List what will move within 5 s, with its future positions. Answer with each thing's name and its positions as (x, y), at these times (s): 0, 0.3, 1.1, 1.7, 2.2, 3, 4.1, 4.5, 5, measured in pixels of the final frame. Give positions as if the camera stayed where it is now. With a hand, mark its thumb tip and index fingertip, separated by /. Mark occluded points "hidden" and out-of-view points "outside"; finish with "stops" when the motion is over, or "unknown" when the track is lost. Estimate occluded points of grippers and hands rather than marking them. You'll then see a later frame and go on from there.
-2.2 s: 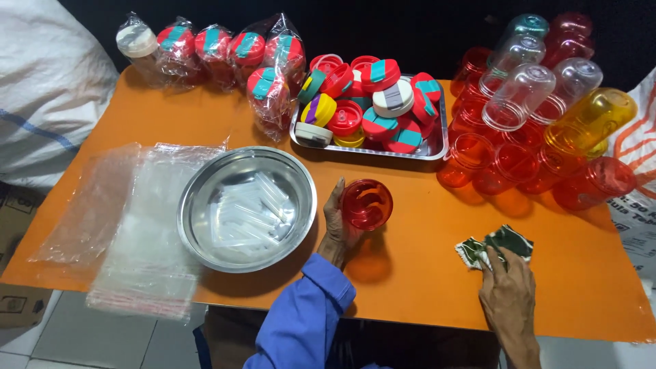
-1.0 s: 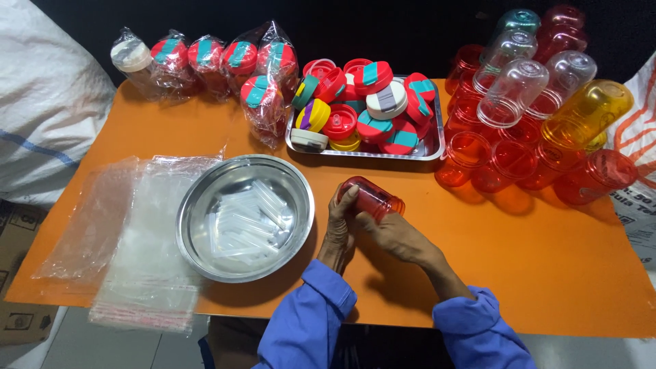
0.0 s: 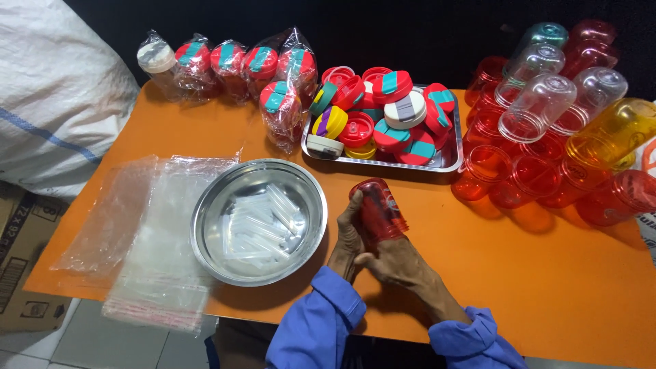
green and white patterned cloth: (376, 212) (377, 208) (376, 208) (384, 208) (383, 210) (384, 209) (383, 215) (385, 222) (392, 225)
left hand: (365, 191)/(376, 190) (360, 186)/(369, 186) (363, 196)/(371, 193) (368, 196)/(372, 194) (370, 194)/(373, 193) (368, 193)/(373, 189) (375, 194)/(379, 194) (376, 198)/(381, 196) (378, 200)/(383, 194)
right hand: (353, 254)/(361, 234) (422, 213)/(373, 192) (367, 262)/(366, 237) (366, 262)/(365, 239) (403, 209)/(381, 193) (360, 236)/(361, 213) (434, 213)/(384, 197) (443, 217)/(394, 199) (394, 238)/(395, 227)

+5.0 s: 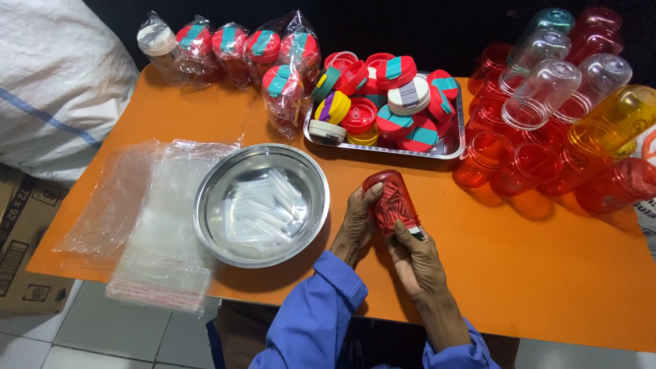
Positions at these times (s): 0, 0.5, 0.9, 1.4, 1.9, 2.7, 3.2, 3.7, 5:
red translucent plastic cup: (391, 203) (374, 194) (371, 202) (370, 204) (389, 216) (383, 208) (371, 204) (383, 207) (372, 198)
green and white patterned cloth: (395, 210) (446, 224) (394, 181) (388, 180) (387, 181) (372, 176) (384, 188) (374, 169) (396, 195)
left hand: (381, 185)/(386, 179) (356, 176)/(371, 172) (362, 176)/(385, 178) (363, 196)/(387, 187) (380, 194)/(396, 187) (363, 185)/(378, 178) (361, 175)/(374, 172) (373, 188)/(385, 182) (354, 180)/(367, 173)
right hand: (396, 223)/(397, 213) (456, 238)/(458, 230) (373, 222)/(362, 199) (370, 227)/(359, 207) (412, 173)/(393, 185) (383, 174)/(372, 165) (395, 207)/(392, 189) (404, 172)/(388, 162) (377, 218)/(381, 208)

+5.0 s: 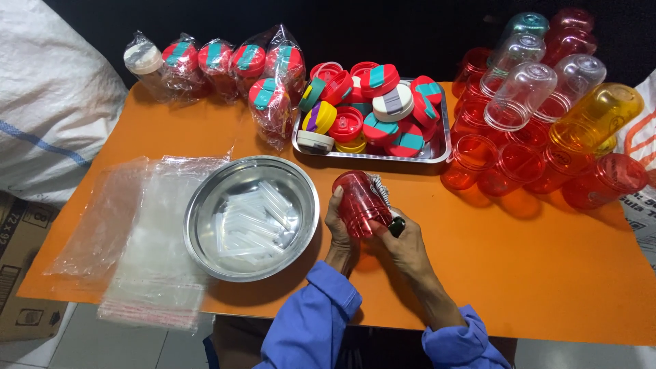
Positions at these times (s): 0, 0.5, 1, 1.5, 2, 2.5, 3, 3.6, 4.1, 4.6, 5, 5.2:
red translucent plastic cup: (361, 204) (370, 210) (375, 215) (379, 211) (379, 210) (373, 198) (372, 200) (370, 198) (370, 197) (375, 201) (379, 198) (381, 201)
green and white patterned cloth: (384, 200) (385, 190) (376, 188) (381, 186) (385, 180) (404, 187) (398, 199) (404, 221) (503, 223) (507, 230) (513, 237) (513, 237)
left hand: (342, 187)/(355, 179) (362, 190)/(359, 186) (371, 188)/(369, 181) (376, 188)/(373, 183) (377, 188)/(377, 180) (352, 177)/(363, 176) (361, 184)/(366, 183) (349, 182)/(357, 181) (343, 183)/(361, 181) (346, 184)/(368, 181) (349, 182)/(370, 181) (353, 181)/(371, 182)
right hand: (366, 224)/(370, 214) (384, 210)/(387, 200) (381, 210)/(385, 195) (390, 209)/(398, 189) (393, 208)/(399, 192) (391, 207)/(402, 222) (401, 232)/(393, 220) (409, 237)/(401, 231) (510, 260)/(518, 226) (488, 256)/(520, 246) (454, 243)/(485, 220) (389, 236)/(429, 186)

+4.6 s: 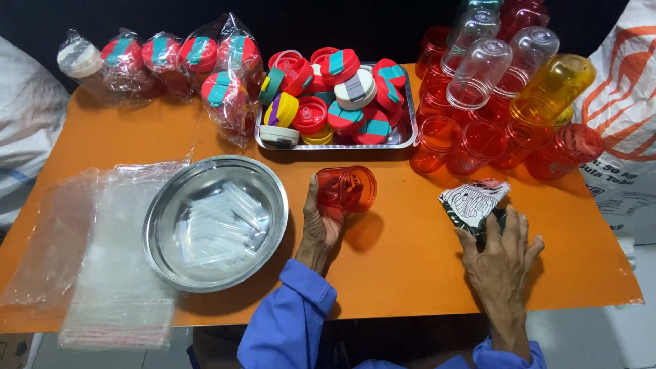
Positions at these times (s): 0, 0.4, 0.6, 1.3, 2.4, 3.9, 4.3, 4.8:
red translucent plastic cup: (345, 190) (348, 186) (349, 189) (356, 180) (324, 173) (287, 157) stops
left hand: (312, 176)/(335, 171) (315, 174)/(338, 170) (319, 172)/(339, 171) (349, 202)/(335, 168) (328, 209)/(303, 182) (342, 198)/(330, 184) (350, 190)/(337, 172) (355, 147)/(346, 120)
right hand: (458, 233)/(488, 220) (425, 225)/(452, 199) (360, 224)/(396, 170) (343, 193)/(373, 150) (313, 192)/(332, 151) (332, 171)/(335, 154) (354, 132)/(357, 128) (381, 108)/(389, 86)

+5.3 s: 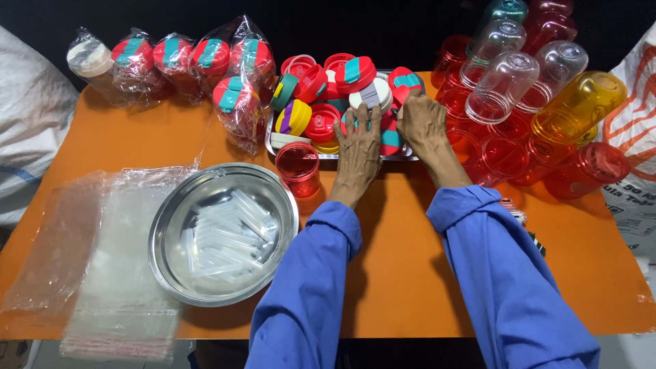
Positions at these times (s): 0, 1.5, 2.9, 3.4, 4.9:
green and white patterned cloth: (523, 225) (523, 225) (352, 220) (344, 227) (342, 213)
red lid with teal stripe: (404, 100) (369, 211) (348, 216) (355, 211) (344, 216)
left hand: (372, 158)/(375, 110) (344, 192)/(373, 194) (336, 195)/(354, 190) (339, 196)/(354, 200) (333, 198)/(350, 189)
right hand: (406, 109)/(414, 104) (431, 219)/(448, 201) (354, 221)/(355, 199) (352, 232)/(342, 221) (345, 213)/(355, 199)

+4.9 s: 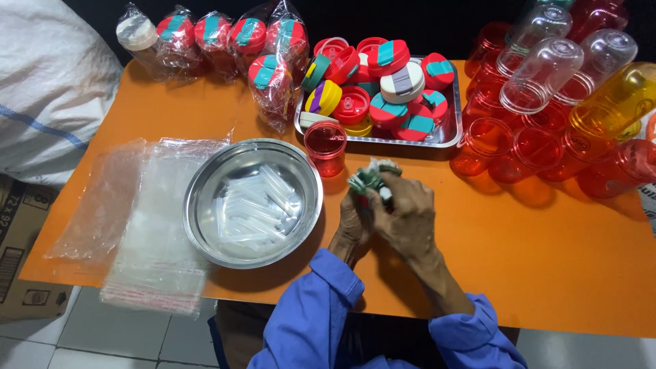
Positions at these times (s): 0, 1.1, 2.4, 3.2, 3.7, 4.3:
green and white patterned cloth: (372, 181) (379, 183) (386, 182) (385, 187) (376, 198) (416, 173)
red lid with teal stripe: (369, 193) (373, 187) (367, 185) (375, 188) (373, 184) (389, 189)
left hand: (359, 176)/(376, 169) (362, 167)/(386, 168) (344, 169)/(368, 168) (356, 175)/(374, 172) (364, 169)/(377, 173) (362, 174)/(388, 177)
right hand: (370, 192)/(381, 178) (376, 193)/(374, 183) (384, 193)/(393, 186) (392, 193)/(396, 189) (375, 209)/(382, 189) (410, 174)/(404, 172)

